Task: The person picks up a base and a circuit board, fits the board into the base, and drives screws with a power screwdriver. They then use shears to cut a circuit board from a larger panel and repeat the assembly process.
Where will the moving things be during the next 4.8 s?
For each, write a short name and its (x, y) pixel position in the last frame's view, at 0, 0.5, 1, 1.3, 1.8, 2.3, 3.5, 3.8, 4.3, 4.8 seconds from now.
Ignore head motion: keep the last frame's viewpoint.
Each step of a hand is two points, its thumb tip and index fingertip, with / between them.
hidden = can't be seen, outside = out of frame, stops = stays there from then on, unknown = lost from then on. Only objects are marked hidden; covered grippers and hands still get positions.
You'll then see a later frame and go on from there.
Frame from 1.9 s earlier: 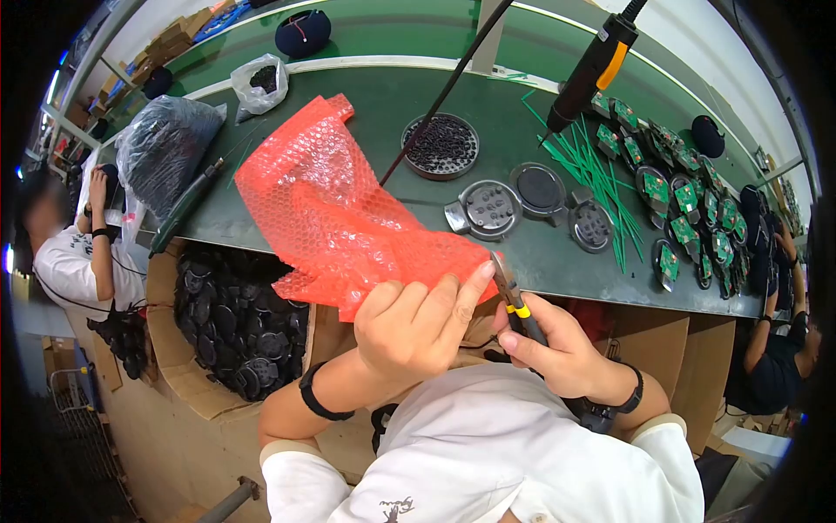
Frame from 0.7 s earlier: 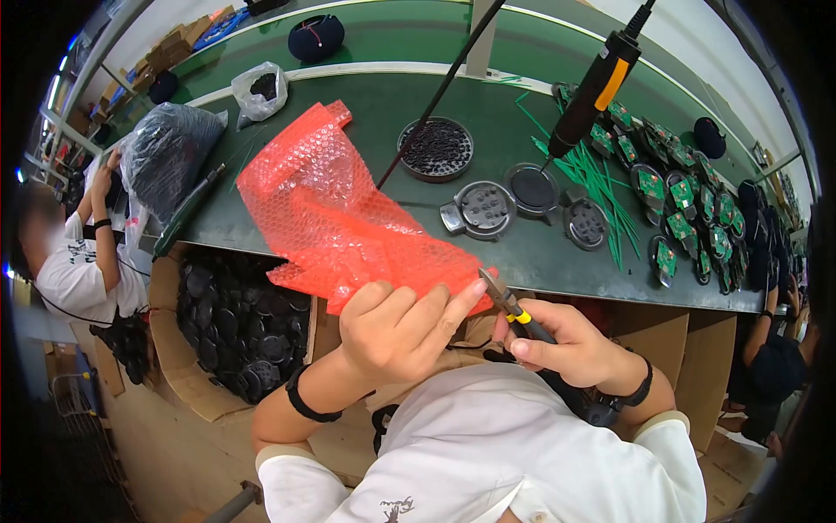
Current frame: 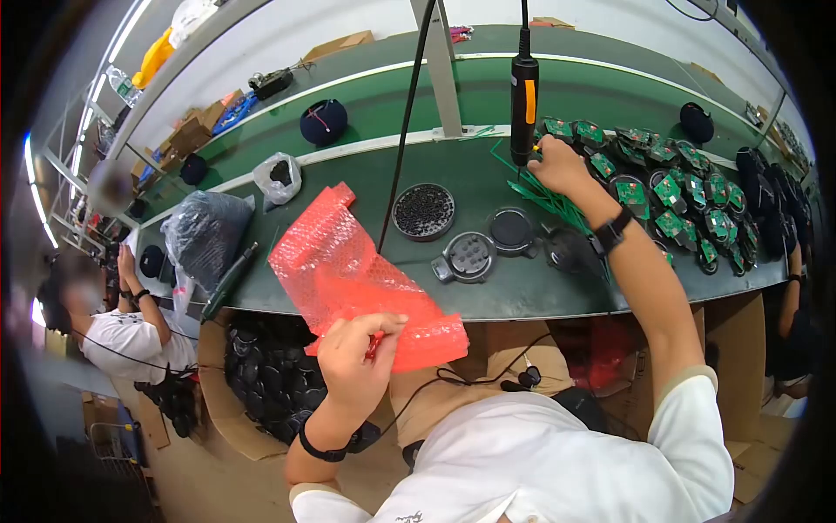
red bubble wrap sheet: (355, 285) (342, 292) (326, 304) (321, 305) (324, 305) (323, 309) (319, 305) (320, 303) (320, 297) (286, 260)
black and yellow cutting pliers: (536, 150) (580, 231) (460, 358) (455, 359) (459, 362) (464, 371) (449, 359) (452, 356) (570, 247) (547, 209)
left hand: (393, 331)/(389, 329) (393, 361)/(409, 332) (401, 377)/(406, 352) (401, 379)/(401, 352) (402, 376)/(404, 357) (403, 387)/(412, 368) (392, 374)/(394, 343) (385, 373)/(397, 340) (389, 367)/(378, 324) (262, 259)/(217, 232)
right hand: (530, 164)/(543, 151) (570, 262)/(548, 237) (465, 383)/(445, 374) (459, 385)/(442, 377) (457, 385)/(449, 384) (467, 394)/(451, 390) (445, 381)/(436, 377) (447, 379)/(439, 375) (554, 266)/(552, 256) (521, 176)/(531, 160)

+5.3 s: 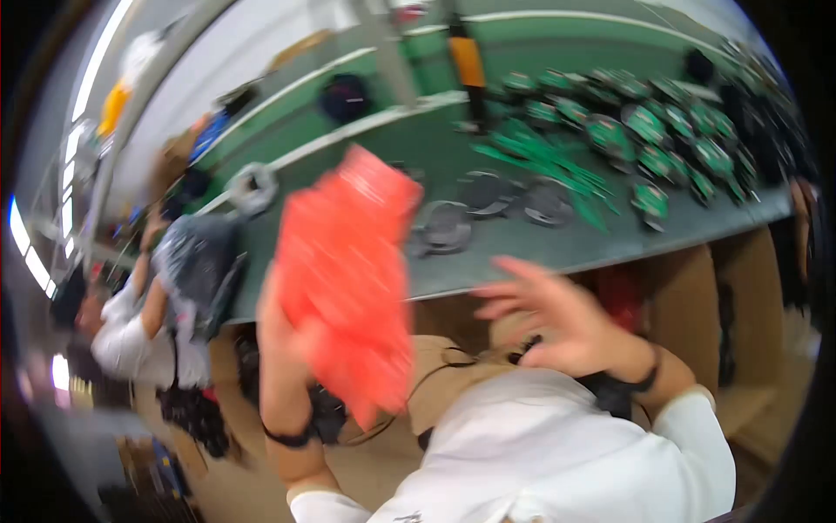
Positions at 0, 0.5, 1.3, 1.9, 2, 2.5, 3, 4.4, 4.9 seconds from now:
red bubble wrap sheet: (346, 277) (648, 304) hidden hidden hidden hidden hidden hidden hidden
bubble-wrapped stack of circuit panels: hidden hidden hidden hidden hidden hidden (636, 291) (259, 279) (256, 305)
left hand: (351, 313)/(331, 262) (512, 327)/(515, 324) (505, 277)/(490, 283) (498, 288)/(494, 286) (499, 287)/(495, 285) (508, 285)/(501, 285) (513, 337)/(513, 326) (270, 301)/(261, 274) (251, 327)/(265, 289)
right hand: (525, 340)/(506, 287) (649, 310)/(663, 291) (596, 296)/(598, 288) (550, 289)/(552, 280) (547, 288)/(551, 277) (594, 314)/(598, 293) (643, 276)/(650, 269) (290, 333)/(270, 261) (291, 317)/(262, 268)

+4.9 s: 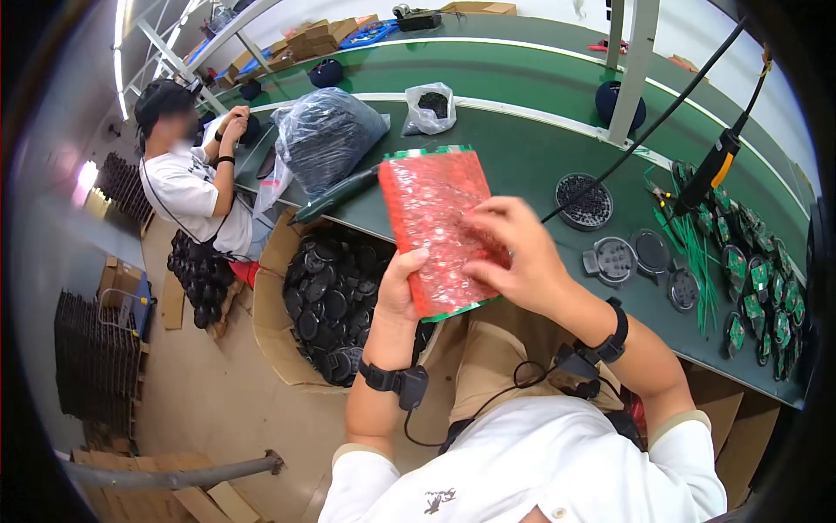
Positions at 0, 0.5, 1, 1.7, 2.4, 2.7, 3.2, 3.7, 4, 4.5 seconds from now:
black and yellow cutting pliers: (665, 203) (665, 203) (665, 203) (665, 203) (665, 203) (665, 205) (753, 218) (522, 231) (507, 226) (504, 220)
bubble-wrapped stack of circuit panels: (438, 233) (467, 214) (456, 220) (461, 219) (476, 218) (482, 219) (477, 220) stops
left hand: (422, 252)/(444, 219) (446, 225)/(437, 200) (446, 225)/(436, 185) (451, 236)/(442, 187) (462, 222)/(459, 187) (470, 220)/(463, 185) (473, 225)/(457, 184) (481, 222)/(459, 179) stops
right hand: (475, 268)/(479, 203) (481, 269)/(501, 199) (470, 264)/(475, 202) (469, 260)/(467, 196) (682, 265)/(690, 262) (668, 220)/(680, 221) (775, 240)/(763, 241) (550, 235)/(525, 258) (535, 227)/(516, 253) (535, 215)/(527, 246)

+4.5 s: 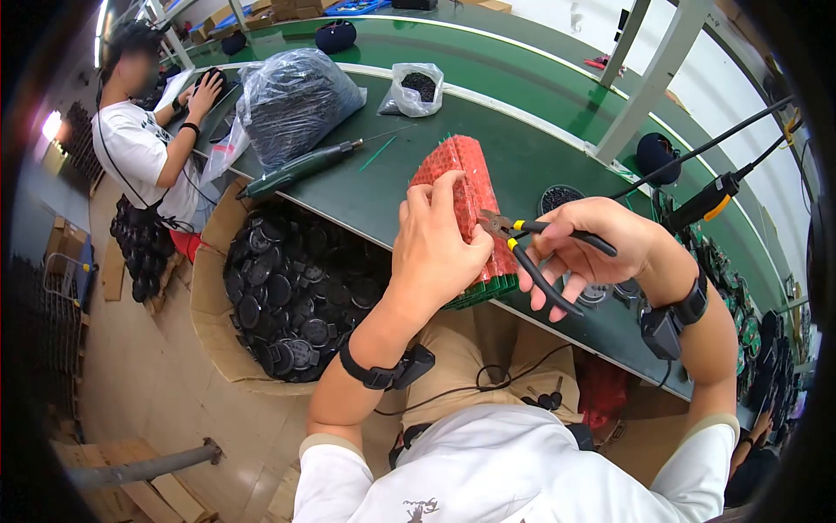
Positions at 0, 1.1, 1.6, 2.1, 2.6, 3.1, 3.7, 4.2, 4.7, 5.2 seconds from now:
black and yellow cutting pliers: (519, 235) (516, 216) (514, 216) (517, 216) (617, 299) (679, 285) stops
bubble-wrapped stack of circuit panels: (466, 220) (466, 215) (469, 217) (472, 217) (455, 212) (466, 218) (478, 230) (447, 208) (473, 154) (497, 135)
green circuit board panel: hidden hidden hidden hidden hidden hidden (398, 231) (364, 207) (311, 193) (343, 203)
left hand: (475, 229)/(454, 174) (471, 227)/(447, 178) (480, 226)/(458, 177) (474, 227)/(454, 177) (441, 215)/(442, 180) (434, 202)/(445, 185) (359, 220)/(372, 191) (333, 214)/(336, 188) (314, 189)/(347, 168) (314, 208)/(324, 188)
right hand: (550, 234)/(533, 266) (544, 214)/(519, 242) (534, 212)/(518, 246) (523, 222)/(522, 249) (620, 335)/(626, 314) (671, 296)/(687, 291) (497, 299)/(515, 239) (459, 219)/(480, 202) (501, 143)/(495, 143) (520, 125)/(532, 125)

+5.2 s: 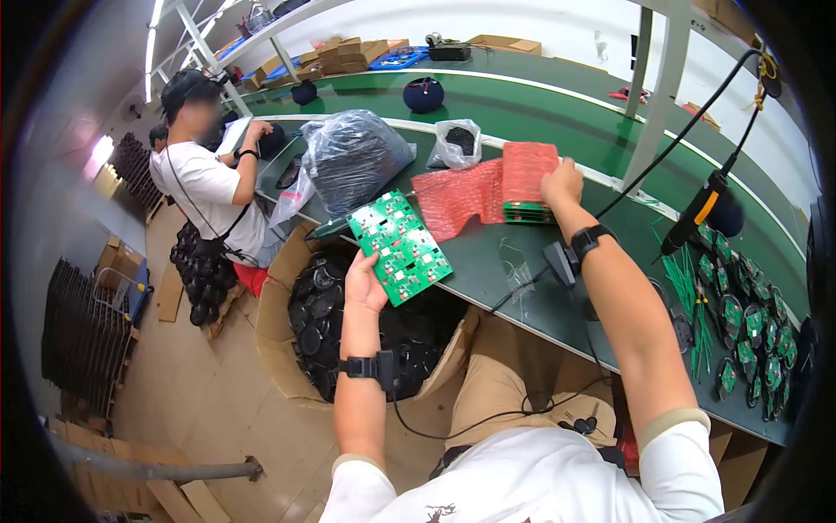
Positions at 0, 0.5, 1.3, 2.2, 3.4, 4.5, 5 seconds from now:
black and yellow cutting pliers: (699, 307) (699, 307) (699, 307) (699, 307) (699, 307) (749, 318) (642, 405)
green circuit board panel: (398, 246) (458, 269) (541, 352) (542, 349) (575, 339) (604, 359) (608, 338)
dark green power screwdriver: (329, 228) (348, 219) (347, 212) (384, 185) stops
left hand: (374, 249)/(382, 233) (373, 221)/(360, 204) (363, 213)/(345, 204) (395, 179)/(382, 175) (562, 325)/(553, 292) (595, 371)/(591, 336) (601, 351)/(592, 319)
right hand: (547, 169)/(559, 168) (476, 285)/(470, 258) (562, 366)/(560, 347) (564, 369)/(561, 350) (601, 356)/(595, 336) (755, 337)/(741, 314) (628, 421)/(633, 396)

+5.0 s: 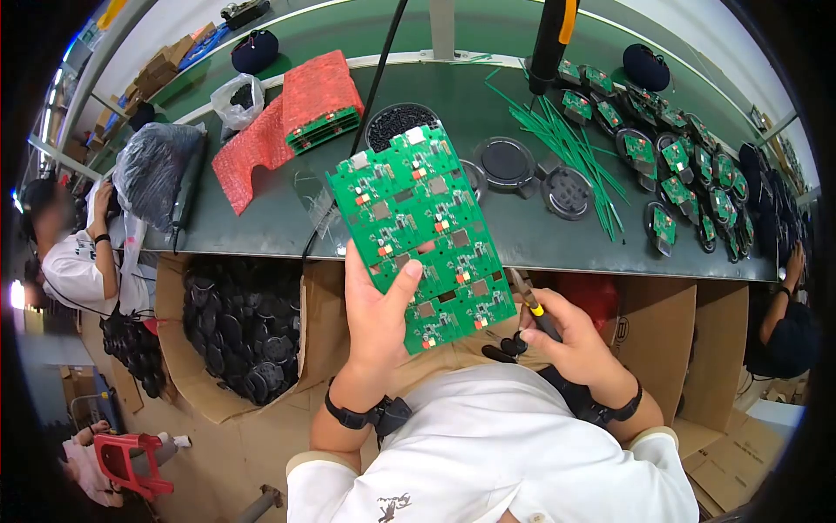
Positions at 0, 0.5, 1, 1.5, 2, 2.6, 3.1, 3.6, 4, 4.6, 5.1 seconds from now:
black and yellow cutting pliers: (533, 307) (531, 308) (530, 314) (523, 292) (522, 287) (520, 295) (522, 260) (521, 263) (522, 272) (526, 242) (521, 251)
green circuit board panel: (425, 239) (424, 233) (425, 228) (430, 229) (428, 228) (434, 232) (437, 234) (437, 235) (451, 246) (449, 250) (456, 268)
left hand: (419, 261)/(392, 223) (423, 258)/(392, 220) (398, 239)/(355, 197) (398, 238)/(370, 192) (398, 236)/(370, 192) (386, 233)/(393, 208) (392, 238)/(399, 216) (393, 239)/(402, 217) (397, 243)/(412, 222) (393, 241)/(417, 223) (393, 221)/(422, 212)
right hand: (526, 330)/(521, 295) (521, 334)/(516, 305) (519, 335)/(512, 309) (510, 321)/(499, 286) (509, 317)/(501, 281) (515, 330)/(495, 312) (513, 289)/(499, 259) (510, 290)/(501, 259) (517, 297)/(492, 285) (517, 265)/(500, 247) (523, 271)/(499, 267)

